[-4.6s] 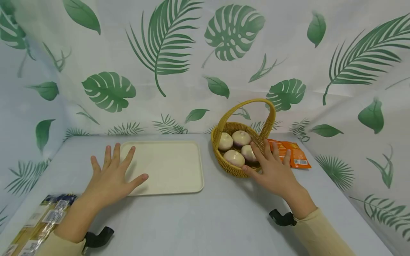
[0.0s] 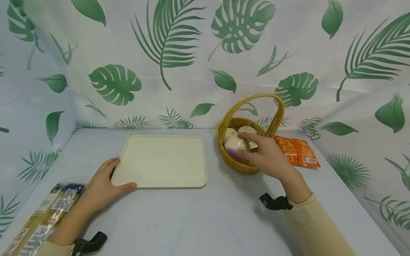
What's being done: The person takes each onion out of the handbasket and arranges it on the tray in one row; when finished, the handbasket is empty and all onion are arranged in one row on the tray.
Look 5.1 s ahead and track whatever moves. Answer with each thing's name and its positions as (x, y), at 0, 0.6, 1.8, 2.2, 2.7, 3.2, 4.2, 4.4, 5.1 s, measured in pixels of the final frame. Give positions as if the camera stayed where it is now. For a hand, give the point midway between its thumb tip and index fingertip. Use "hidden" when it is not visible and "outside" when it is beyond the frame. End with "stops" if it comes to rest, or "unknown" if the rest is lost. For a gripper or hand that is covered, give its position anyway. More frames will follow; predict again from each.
white and purple onion: (236, 147) (219, 143) (179, 132) (170, 132) (157, 135) (144, 137) (135, 139) stops
right hand: (244, 144) (225, 140) (184, 127) (175, 129) (162, 131) (149, 133) (140, 134) stops

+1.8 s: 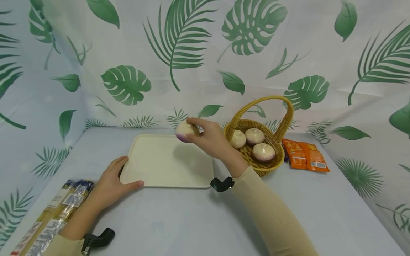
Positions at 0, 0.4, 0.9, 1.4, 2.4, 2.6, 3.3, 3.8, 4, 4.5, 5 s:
white and purple onion: (187, 132) (178, 133) (165, 135) (152, 137) (143, 138) stops
right hand: (192, 128) (183, 129) (170, 132) (158, 133) (149, 134) (147, 134) (148, 133) (149, 132) (150, 131) (155, 134) (161, 138)

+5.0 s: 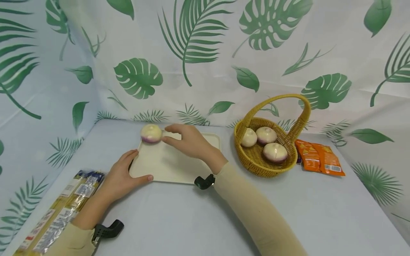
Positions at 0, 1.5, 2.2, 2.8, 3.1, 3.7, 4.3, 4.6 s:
white and purple onion: (275, 153) (275, 153) (275, 153) (274, 153) (270, 152) (271, 150) (271, 145) (268, 147)
right hand: (171, 134) (257, 136) (278, 137) (275, 144) (274, 150) (275, 149) (276, 144) (271, 146)

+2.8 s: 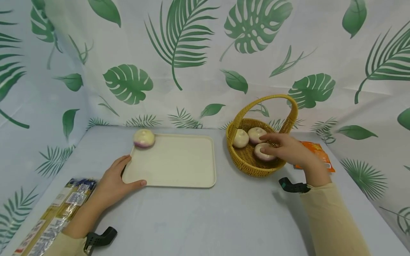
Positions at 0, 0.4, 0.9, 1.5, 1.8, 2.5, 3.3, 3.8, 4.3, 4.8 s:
white and purple onion: (265, 152) (262, 152) (262, 150) (261, 145) (258, 147) (221, 145) (188, 140) (178, 137) (171, 134) (166, 136)
right hand: (266, 144) (265, 149) (266, 149) (266, 144) (261, 146) (227, 144) (195, 138) (185, 134) (178, 132) (172, 132)

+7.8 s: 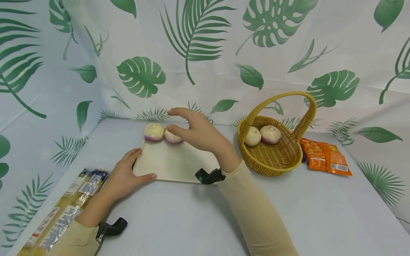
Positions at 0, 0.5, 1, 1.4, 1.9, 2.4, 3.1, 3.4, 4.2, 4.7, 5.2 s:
right hand: (175, 121) (185, 116) (217, 103) (244, 94) (275, 94) (286, 109) (268, 118) (263, 121) (257, 126) (255, 130) (255, 130)

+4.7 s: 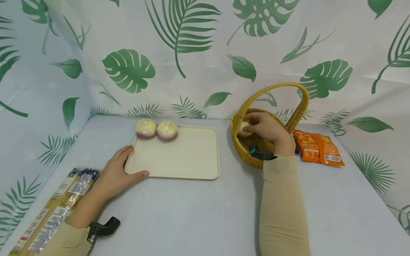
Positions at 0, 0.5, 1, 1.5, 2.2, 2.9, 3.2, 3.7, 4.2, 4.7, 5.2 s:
white and purple onion: (245, 129) (245, 129) (246, 127) (251, 123) (259, 119) (264, 117) (268, 116) (269, 114) (260, 112) (237, 104) (220, 99)
right hand: (249, 124) (249, 124) (250, 123) (255, 120) (265, 114) (271, 111) (275, 110) (276, 110) (265, 110) (242, 101) (227, 96)

